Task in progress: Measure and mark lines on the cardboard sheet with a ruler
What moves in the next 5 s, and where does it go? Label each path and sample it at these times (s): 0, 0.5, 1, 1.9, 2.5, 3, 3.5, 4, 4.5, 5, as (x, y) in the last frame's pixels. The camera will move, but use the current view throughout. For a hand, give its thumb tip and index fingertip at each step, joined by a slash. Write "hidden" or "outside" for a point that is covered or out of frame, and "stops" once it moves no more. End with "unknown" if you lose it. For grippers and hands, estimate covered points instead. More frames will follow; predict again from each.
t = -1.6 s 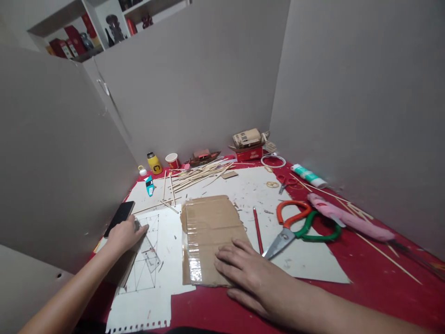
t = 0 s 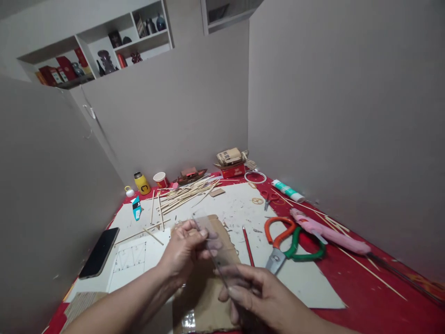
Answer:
clear plastic ruler: (219, 255) (235, 254) (225, 258) (209, 264) (206, 261) (208, 260) (209, 265) (209, 264) (210, 265) (212, 266)
red pencil: (248, 247) (248, 247) (248, 247) (248, 247) (248, 247) (248, 247) (248, 247) (248, 247) (248, 247) (260, 243)
left hand: (212, 230)/(199, 232) (166, 215)/(166, 217) (152, 235)/(151, 239) (198, 233)/(194, 220) (209, 272)/(210, 239) (209, 270)/(212, 237) (209, 269)/(211, 238) (210, 274)/(210, 239) (211, 273)/(211, 240) (215, 276)/(213, 243)
right hand: (227, 286)/(214, 279) (230, 268)/(228, 280) unknown

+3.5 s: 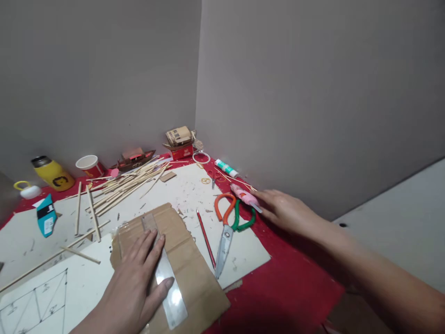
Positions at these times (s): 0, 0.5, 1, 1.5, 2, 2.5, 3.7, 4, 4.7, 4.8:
red pencil: (207, 241) (207, 241) (207, 241) (210, 228) (233, 251) (225, 245) (194, 232) (188, 236) (200, 238) (205, 235)
left hand: (165, 276)/(164, 237) (166, 279)/(164, 238) (167, 278)/(165, 238) (173, 282)/(166, 240) (173, 283)/(165, 241) (173, 282)/(165, 240) (173, 282)/(166, 240) (173, 284)/(166, 242) stops
right hand: (254, 205)/(247, 198) (248, 194)/(240, 191) (229, 214)/(212, 214) (207, 213)/(213, 218) (247, 244)/(223, 236) (234, 229)/(229, 233) (201, 237)/(190, 234) (189, 241)/(178, 236) (196, 237)/(188, 233) (199, 233)/(192, 232)

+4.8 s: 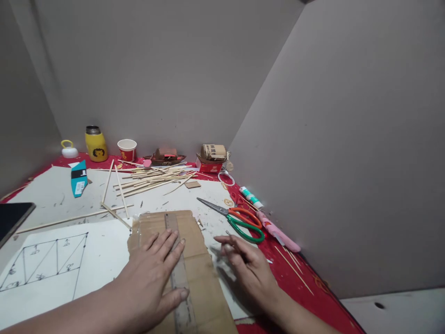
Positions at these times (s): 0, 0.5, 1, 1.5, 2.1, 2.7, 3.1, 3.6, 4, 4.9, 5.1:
red pencil: (238, 250) (304, 289) (226, 233) (226, 228) (232, 229) (231, 225) (221, 222) (227, 219) (237, 228) (232, 220) (230, 221)
left hand: (185, 291)/(185, 243) (185, 291)/(185, 242) (184, 290)/(185, 242) (184, 291)/(185, 240) (191, 301)/(183, 244) (189, 321)/(186, 252) (188, 318)/(186, 249) (192, 320)/(187, 250) (189, 313)/(186, 246) (191, 311)/(188, 243) (192, 308)/(188, 244)
right hand: (226, 246)/(215, 242) (248, 256)/(223, 241) (207, 228)/(196, 242) (204, 227)/(197, 231) (206, 225)/(202, 229) (207, 221)/(201, 234) (211, 222)/(207, 210) (217, 221)/(218, 200) (224, 225)/(222, 224) (218, 217)/(211, 214) (215, 218)/(207, 216)

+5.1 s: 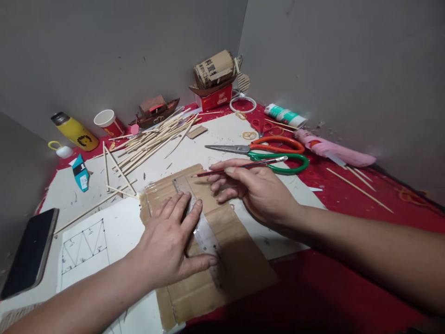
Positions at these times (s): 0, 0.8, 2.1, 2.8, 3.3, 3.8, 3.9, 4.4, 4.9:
clear plastic ruler: (199, 228) (201, 228) (216, 220) (218, 219) (216, 226) (203, 244) (197, 232) (179, 221) (183, 204)
red pencil: (240, 167) (254, 170) (251, 168) (249, 167) (250, 171) (257, 174) (262, 183) (232, 222) (236, 197)
left hand: (217, 261)/(201, 203) (217, 259)/(197, 197) (222, 241)/(206, 186) (221, 239)/(210, 186) (212, 235)/(207, 194) (184, 229)/(170, 224) (176, 223)/(164, 224) (157, 232)/(159, 222) (168, 234)/(170, 219)
right hand: (219, 170)/(211, 170) (224, 163)/(211, 166) (224, 157)/(215, 162) (225, 156)/(216, 162) (225, 162)/(214, 163) (226, 161)/(215, 160) (220, 178)/(210, 170) (207, 215)/(199, 212) (214, 195)/(204, 186)

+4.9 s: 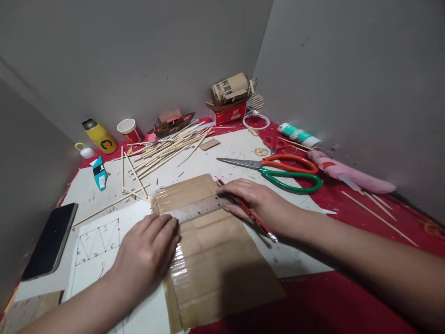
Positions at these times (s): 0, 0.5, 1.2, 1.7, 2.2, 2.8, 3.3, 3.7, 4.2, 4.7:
clear plastic ruler: (193, 211) (192, 211) (196, 208) (180, 219) (183, 221) (194, 218) (193, 219) (193, 210) (201, 199) (205, 198)
red pencil: (246, 210) (255, 207) (255, 204) (239, 217) (262, 198) (243, 216) (246, 211) (270, 195) (277, 182) (269, 180)
left hand: (178, 238)/(180, 224) (199, 276)/(191, 230) (197, 275)/(201, 227) (197, 274)/(201, 232) (197, 274)/(198, 226) (172, 234)/(173, 216) (173, 229)/(174, 230) (163, 210)/(174, 213) (160, 210)/(170, 207) (171, 242)/(178, 230)
right hand: (224, 205)/(215, 195) (229, 202)/(219, 197) (233, 199)/(220, 193) (225, 208)/(212, 202) (230, 188)/(227, 186) (224, 212)/(216, 204) (224, 207)/(218, 196) (227, 191)/(231, 182) (234, 180)/(240, 169) (234, 184)/(239, 173)

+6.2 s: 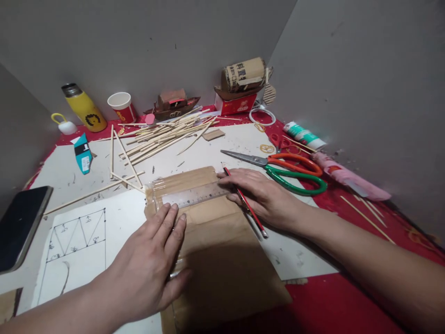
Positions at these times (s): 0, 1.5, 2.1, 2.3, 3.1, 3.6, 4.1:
clear plastic ruler: (196, 195) (197, 197) (196, 197) (196, 197) (214, 177) (207, 182) (206, 181)
red pencil: (244, 199) (253, 203) (254, 203) (253, 204) (266, 191) (259, 196) (253, 198)
left hand: (186, 266)/(187, 219) (187, 268)/(193, 223) (162, 219)/(179, 205) (160, 221)/(183, 208) (164, 227)/(176, 216) (151, 227)/(170, 204) (155, 188)/(157, 175)
right hand: (230, 195)/(220, 186) (235, 194)/(222, 189) (235, 195)/(222, 190) (234, 194)/(222, 190) (247, 185)/(237, 174) (243, 188)/(232, 180) (242, 190)/(228, 181)

